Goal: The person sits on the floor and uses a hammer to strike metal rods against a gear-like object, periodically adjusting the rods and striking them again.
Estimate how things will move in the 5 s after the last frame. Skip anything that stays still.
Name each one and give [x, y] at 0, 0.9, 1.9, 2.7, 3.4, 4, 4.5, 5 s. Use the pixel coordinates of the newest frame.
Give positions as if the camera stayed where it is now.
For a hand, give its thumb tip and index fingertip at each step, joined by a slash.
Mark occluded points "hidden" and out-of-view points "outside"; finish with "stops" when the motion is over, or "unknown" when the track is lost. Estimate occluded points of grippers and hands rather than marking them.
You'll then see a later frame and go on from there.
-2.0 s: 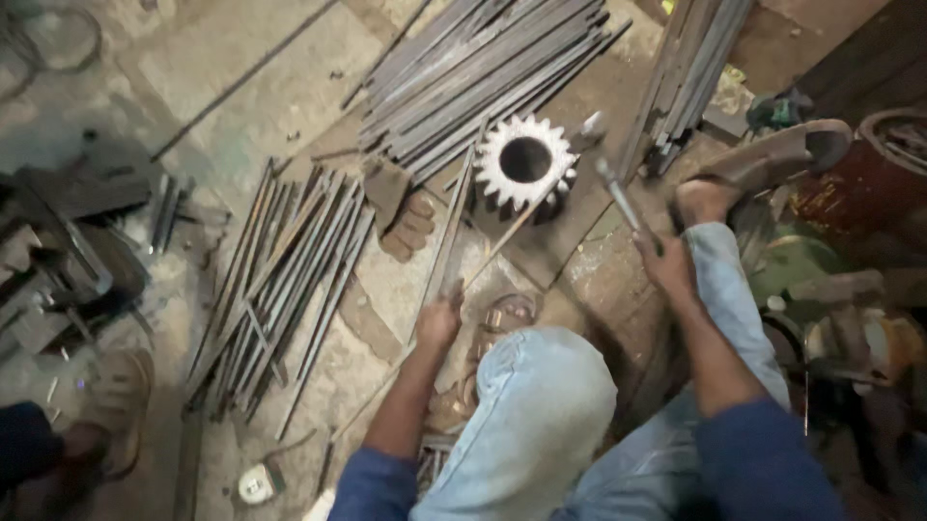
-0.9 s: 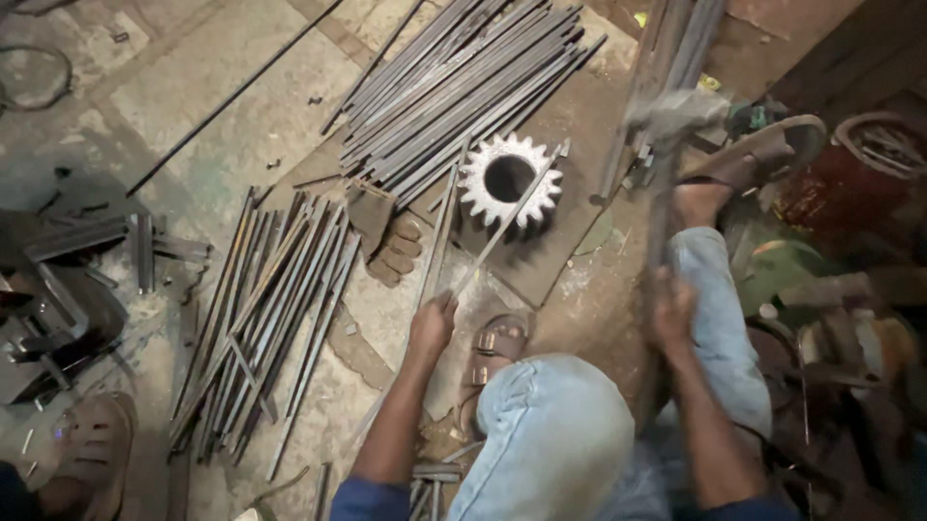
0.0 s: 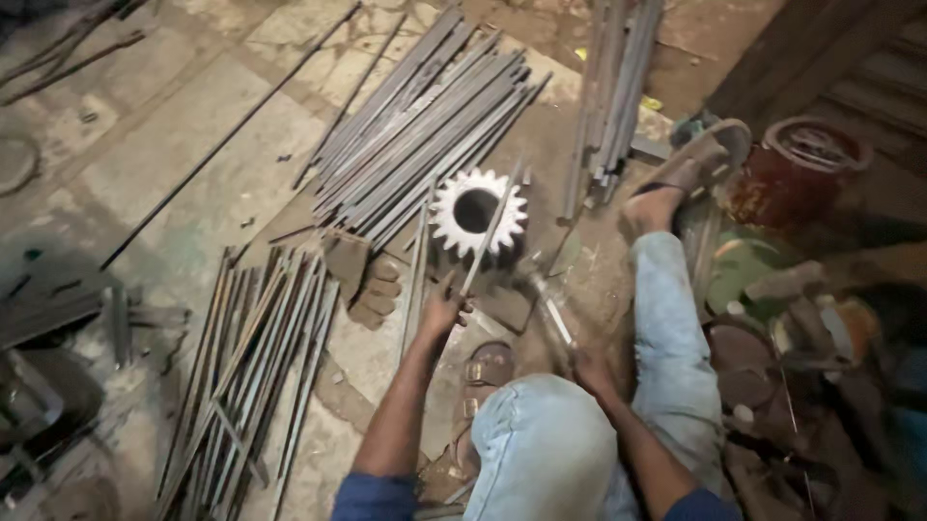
metal-handled hammer: [556, 318] [540, 292] [568, 296] [536, 198] [545, 264] [539, 248] [557, 269] [581, 223]
long thin metal rod: [488, 236] [555, 188] [493, 247] [493, 197] [484, 242] [538, 191] [533, 190] [485, 232]
left hand: [459, 295]/[452, 274] [568, 236]/[591, 239] [489, 311]/[500, 318] [454, 308]/[448, 310] [470, 302]/[474, 317] [543, 220]/[567, 215] [532, 212]/[554, 212] [462, 311]/[467, 319]
right hand: [576, 337]/[575, 351] [568, 345]/[568, 357] [589, 344]/[587, 363] [562, 257]/[568, 277] [567, 304]/[576, 324] [584, 301]/[588, 292] [573, 303]/[574, 312] [600, 274]/[599, 294]

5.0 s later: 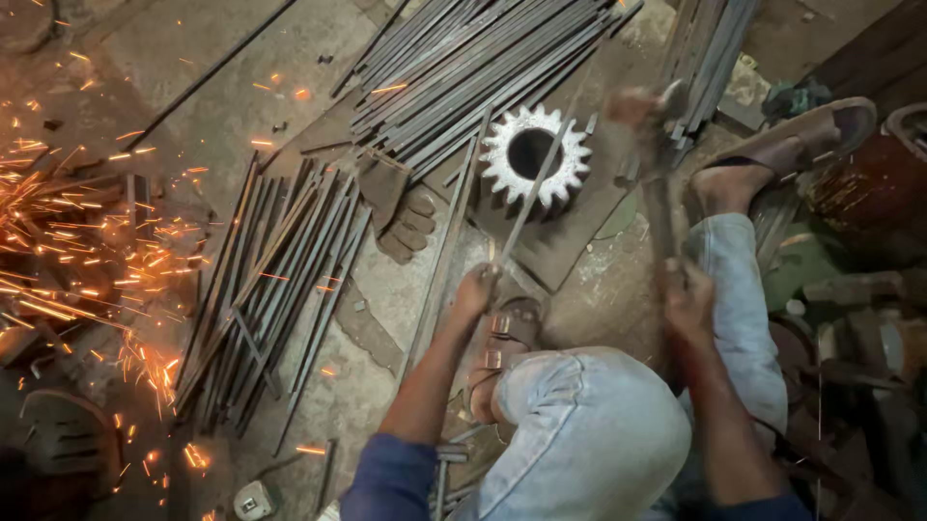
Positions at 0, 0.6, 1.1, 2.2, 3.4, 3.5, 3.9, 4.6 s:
metal-handled hammer: [656, 195] [641, 148] [602, 212] [592, 201] [654, 216] [676, 173] [596, 177] [647, 207]
long thin metal rod: [536, 185] [505, 244] [499, 268] [639, 160] [496, 262] [493, 265] [487, 277] [479, 313]
left hand: [497, 268]/[500, 276] [468, 326]/[464, 332] [464, 355]/[464, 363] [641, 189]/[670, 204] [470, 313]/[468, 311] [451, 350]/[445, 354] [432, 387]/[426, 384] [417, 415]/[414, 413]
right hand: [667, 257]/[657, 278] [650, 215]/[641, 237] [619, 260]/[621, 278] [619, 281]/[623, 260] [667, 264]/[660, 285] [675, 243]/[667, 256] [618, 223]/[620, 233] [635, 253]/[626, 269]

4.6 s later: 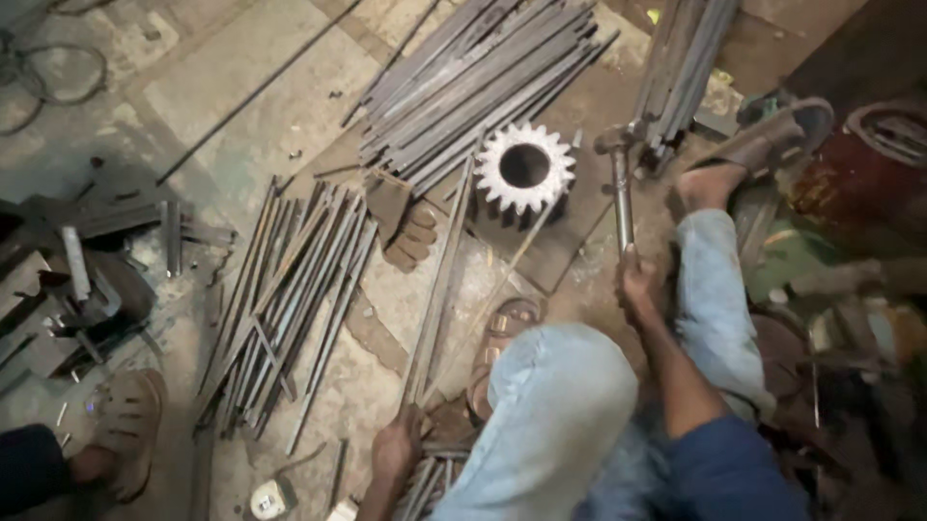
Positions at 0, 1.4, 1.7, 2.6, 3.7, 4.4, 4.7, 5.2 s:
metal-handled hammer: [623, 205] [612, 281] [620, 324] stops
long thin metal rod: [478, 318] [537, 155] [718, 135] [744, 246] [746, 278] stops
left hand: [420, 418]/[418, 417] [484, 275]/[476, 269] [640, 195]/[628, 174] [492, 357]/[483, 349] [473, 366]/[469, 352] [480, 356]/[479, 340] [475, 355]/[474, 338] [479, 349]/[478, 332]
right hand: [619, 253]/[614, 270] [587, 293]/[601, 274] [746, 194]/[723, 185] [733, 350]/[732, 352] [761, 432]/[766, 410] [842, 440]/[822, 423] [887, 464]/[848, 439] [885, 365]/[805, 340]

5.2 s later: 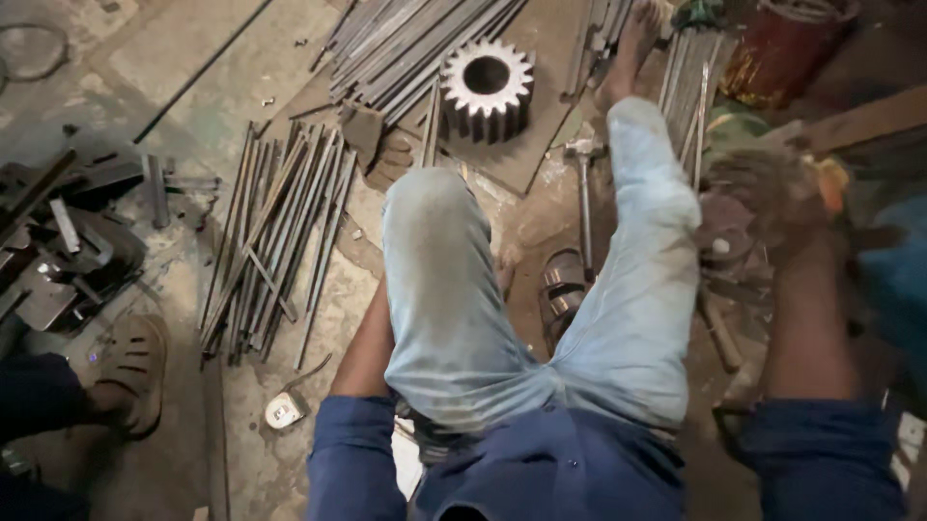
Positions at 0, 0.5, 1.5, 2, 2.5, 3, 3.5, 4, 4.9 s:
metal-handled hammer: [585, 205] [586, 199] [564, 144] [528, 108] [533, 135] [536, 193] [536, 170] [549, 213] [557, 222]
long thin metal rod: [426, 142] [426, 142] [410, 105] [404, 87] [422, 93] [430, 112] [459, 52] outside outside
left hand: [459, 211]/[457, 203] [477, 244]/[490, 254] [409, 208]/[404, 224] [409, 204]/[408, 215] [437, 211]/[441, 217] [433, 193]/[427, 189] [454, 167]/[452, 173] [482, 100]/[489, 102] [549, 9]/[574, 20]
right hand: [794, 144]/[735, 151] [566, 170]/[565, 162] [552, 170]/[569, 145] [532, 133]/[537, 138] [537, 157]/[539, 161] [525, 214]/[528, 206] [536, 225]/[537, 206] [542, 229]/[542, 209] [556, 230]/[554, 234]

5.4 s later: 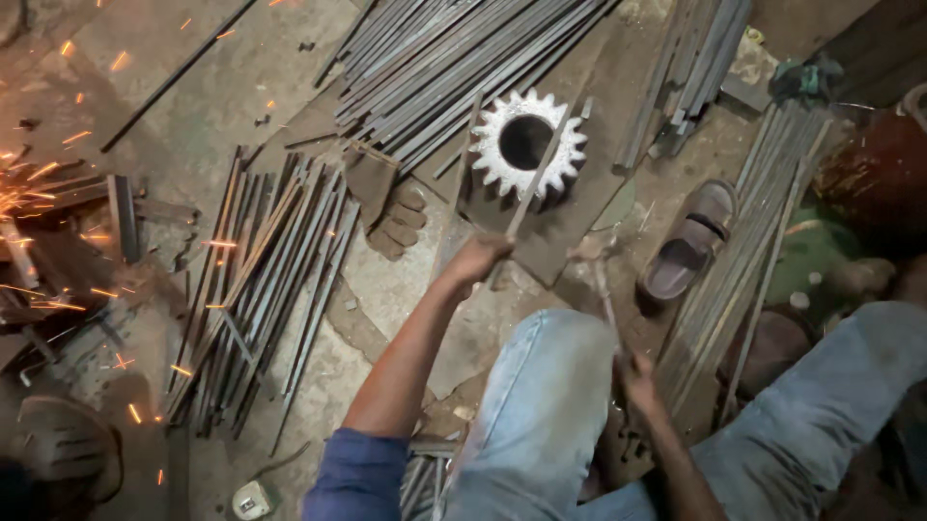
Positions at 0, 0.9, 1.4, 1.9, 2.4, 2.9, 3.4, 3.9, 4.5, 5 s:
metal-handled hammer: [608, 311] [652, 120] [588, 221] [588, 207] [587, 223] [614, 252] [605, 208] [610, 241] [582, 273] [597, 294]
long thin metal rod: [545, 166] [516, 196] [499, 232] [636, 156] [645, 142] [540, 185] [532, 194] [571, 196] [678, 177] [615, 169]
left hand: [513, 240]/[514, 254] [438, 326]/[429, 314] [445, 325]/[436, 318] [632, 235]/[662, 234] [651, 207]/[680, 220] [499, 273]/[500, 289] [483, 288]/[478, 286] [528, 277]/[532, 294] [680, 257]/[709, 274] [603, 206]/[615, 222]
right hand: [610, 357]/[608, 345] [653, 189]/[641, 206] [604, 260]/[609, 268] [599, 272]/[601, 274] [606, 267]/[614, 261] [624, 287]/[611, 298] [607, 235]/[613, 219] [614, 277]/[618, 277] [626, 297]/[646, 283] [596, 327]/[595, 312]

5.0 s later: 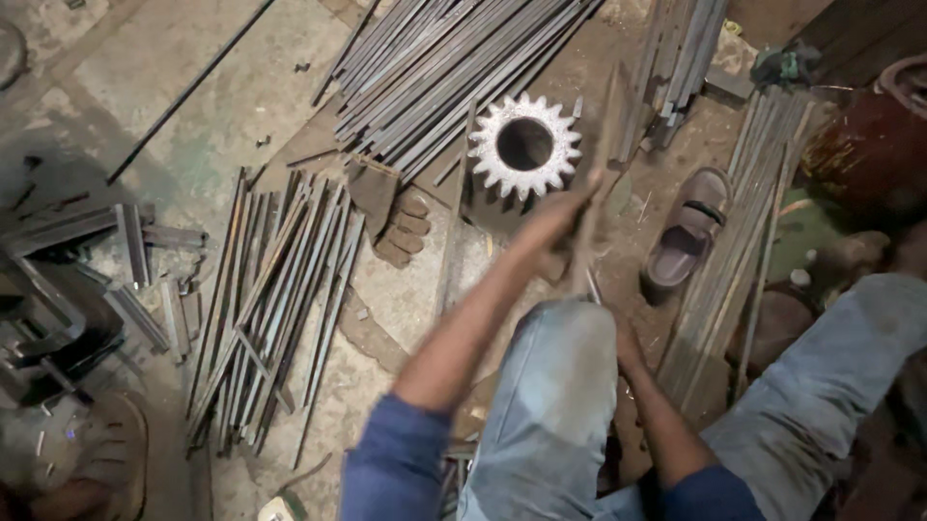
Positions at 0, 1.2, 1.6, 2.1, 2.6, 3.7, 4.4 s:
metal-handled hammer: [594, 287] [618, 158] [628, 93] [578, 175] [564, 260] [585, 314] [555, 264]
long thin metal rod: [601, 159] [483, 242] [475, 266] [467, 267] [401, 36] [622, 144] [618, 125]
left hand: [592, 195]/[605, 211] [422, 344]/[420, 353] [409, 369]/[412, 379] [422, 366]/[421, 383] [429, 162]/[441, 167] [621, 196]/[657, 179] [632, 165]/[660, 189]
right hand: [596, 319]/[594, 305] [626, 204]/[626, 194] [630, 158]/[615, 162] [581, 220]/[583, 222] [586, 307]/[584, 304] [582, 323]/[585, 315] [587, 332]/[588, 325]

